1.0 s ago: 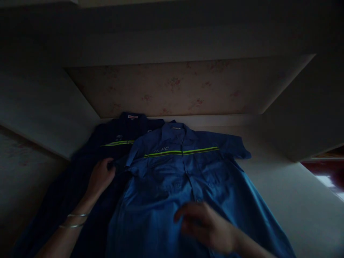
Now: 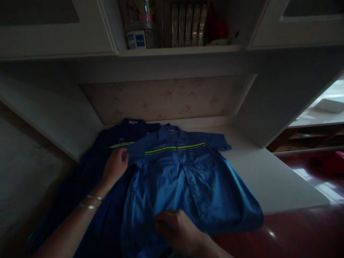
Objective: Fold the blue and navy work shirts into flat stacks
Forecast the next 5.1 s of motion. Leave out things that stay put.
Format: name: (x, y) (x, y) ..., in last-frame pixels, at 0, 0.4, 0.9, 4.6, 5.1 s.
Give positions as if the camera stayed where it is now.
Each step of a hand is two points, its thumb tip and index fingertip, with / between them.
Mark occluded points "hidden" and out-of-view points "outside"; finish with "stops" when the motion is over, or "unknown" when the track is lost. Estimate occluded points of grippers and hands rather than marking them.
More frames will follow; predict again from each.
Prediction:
blue short-sleeved work shirt: (183, 183) (183, 183) (183, 183) (185, 205) hidden
left hand: (128, 159)/(128, 155) (169, 226)/(170, 207) (166, 209)/(169, 202) unknown
right hand: (159, 228)/(153, 227) (212, 198)/(212, 184) (219, 171)/(218, 167) (269, 255)/(258, 241) unknown

